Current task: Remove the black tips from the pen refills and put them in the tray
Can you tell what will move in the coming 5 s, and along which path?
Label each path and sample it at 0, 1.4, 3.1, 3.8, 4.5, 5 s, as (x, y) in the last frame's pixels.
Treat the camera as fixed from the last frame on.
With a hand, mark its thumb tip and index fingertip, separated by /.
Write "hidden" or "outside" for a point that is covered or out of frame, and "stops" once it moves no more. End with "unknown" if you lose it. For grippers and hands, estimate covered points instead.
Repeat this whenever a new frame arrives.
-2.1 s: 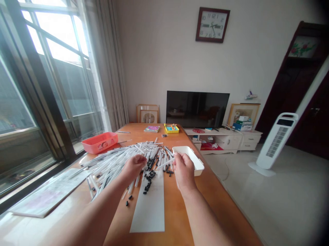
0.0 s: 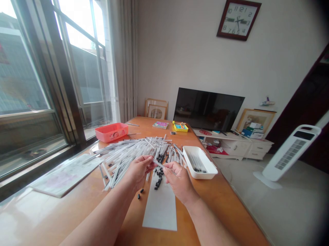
translucent white pen: (158, 164) (191, 160) hidden hidden hidden hidden
left hand: (155, 158)/(153, 159) (149, 152)/(148, 152) (142, 157)/(141, 158) (149, 167)/(149, 166) (148, 167)/(148, 168) (148, 163)/(148, 167)

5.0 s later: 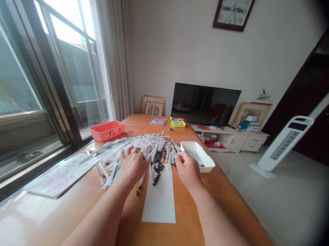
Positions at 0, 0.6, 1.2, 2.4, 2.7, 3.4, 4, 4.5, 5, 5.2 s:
translucent white pen barrel: (175, 150) (168, 160) (179, 150) (180, 147) (180, 147) (169, 160) (165, 162) (160, 166) (159, 163) (163, 162)
thin black pen refill: hidden hidden hidden hidden (154, 160) (145, 154) (146, 157) (153, 163) hidden hidden
left hand: (145, 160)/(145, 164) (160, 163)/(158, 165) (155, 163)/(157, 166) (151, 163)/(150, 164) (152, 161)/(151, 160) (132, 151)/(131, 152) (132, 153)/(132, 154) (149, 160)/(149, 158) (150, 158)/(152, 151) (153, 163)/(156, 160)
right hand: (178, 157)/(176, 159) (174, 161)/(170, 156) (181, 154)/(178, 152) (182, 153)/(179, 151) (180, 155)/(178, 158) (174, 165)/(170, 162) (172, 167)/(168, 164) (165, 172)/(161, 171) (165, 170)/(163, 172) (166, 169)/(163, 167)

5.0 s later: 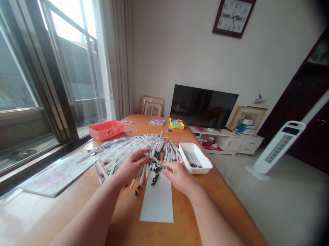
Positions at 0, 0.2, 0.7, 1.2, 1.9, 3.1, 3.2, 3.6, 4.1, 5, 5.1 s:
translucent white pen barrel: (158, 163) (162, 162) (163, 161) (163, 161) (160, 164) (159, 163) (160, 163) (159, 162) (160, 162) (158, 175) (158, 175)
small black pen tip: hidden hidden (155, 168) (153, 156) (153, 157) (153, 157) (153, 158) (153, 156) hidden hidden hidden
left hand: (150, 157)/(152, 151) (152, 163)/(155, 160) (154, 170)/(155, 170) (154, 157)/(153, 157) (154, 157)/(155, 155) (153, 153)/(154, 156) (155, 155)/(153, 159) (154, 154)/(154, 156) (158, 156)/(161, 159) (167, 169)/(166, 176) (167, 170)/(165, 176)
right hand: (164, 170)/(162, 172) (165, 169)/(162, 167) (166, 168)/(163, 167) (165, 168)/(164, 169) (165, 171)/(161, 171) (164, 169)/(163, 173) (164, 170)/(163, 172) (162, 168)/(161, 173) (161, 165)/(159, 174) (170, 158)/(168, 162) (169, 159)/(166, 162)

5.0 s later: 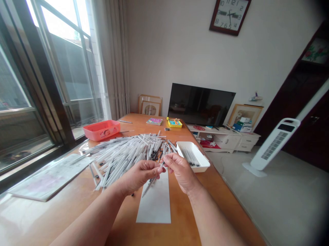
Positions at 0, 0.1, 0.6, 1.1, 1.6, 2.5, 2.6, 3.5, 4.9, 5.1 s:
translucent white pen barrel: (155, 176) (154, 176) (153, 179) (153, 178) (154, 176) (158, 169) (160, 167) (167, 162) (168, 161) (171, 159)
left hand: (163, 170)/(162, 176) (163, 170)/(162, 176) (164, 171)/(160, 178) (164, 170)/(160, 176) (163, 169)/(164, 175) (162, 168)/(158, 173) (164, 169)/(158, 174) (130, 157)/(134, 155) (142, 168)/(146, 165) (136, 165)/(140, 163)
right hand: (166, 158)/(164, 162) (165, 158)/(163, 162) (163, 159)/(163, 163) (165, 157)/(162, 163) (167, 156)/(167, 164) (167, 155)/(166, 164) (167, 155)/(167, 165) (180, 150)/(178, 157) (181, 150)/(179, 157) (184, 148)/(183, 155)

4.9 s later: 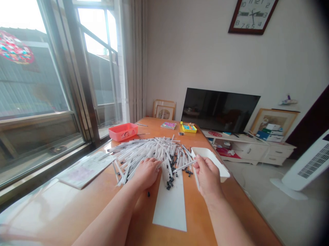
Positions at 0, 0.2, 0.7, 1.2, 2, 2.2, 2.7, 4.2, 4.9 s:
translucent white pen barrel: (185, 165) (188, 164) (203, 157) (206, 156) (204, 157) (204, 158) (203, 158) (199, 159) (199, 159)
left hand: (159, 170)/(162, 168) (153, 166)/(157, 164) (153, 163)/(158, 162) (184, 163)/(186, 161) (184, 165)/(182, 167) (181, 166)/(180, 169) (160, 150)/(158, 146) (182, 167)/(177, 158) (180, 174)/(178, 161)
right hand: (198, 155)/(197, 162) (202, 153)/(200, 161) (223, 154)/(217, 156) (226, 154)/(218, 155) (222, 153)/(216, 155) (221, 153)/(215, 155) (219, 153)/(214, 155) (217, 153)/(213, 155) (217, 153)/(212, 155)

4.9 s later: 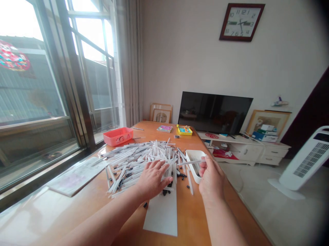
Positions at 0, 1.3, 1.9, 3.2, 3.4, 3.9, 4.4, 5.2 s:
translucent white pen barrel: (190, 162) (191, 162) (190, 162) (190, 163) (189, 163) (190, 163) (189, 162) (175, 162)
left hand: (171, 178)/(170, 165) (149, 155)/(152, 154) (181, 225)/(169, 217) (138, 159)/(137, 160) (146, 165)/(148, 166) (153, 166)/(155, 165) (155, 163)/(155, 164) (160, 165)/(160, 167)
right hand: (207, 156)/(203, 158) (208, 156)/(204, 158) (206, 156)/(203, 158) (206, 156)/(203, 158) (206, 156)/(203, 158) (206, 156)/(202, 158) (207, 156)/(203, 158) (194, 158)/(189, 160)

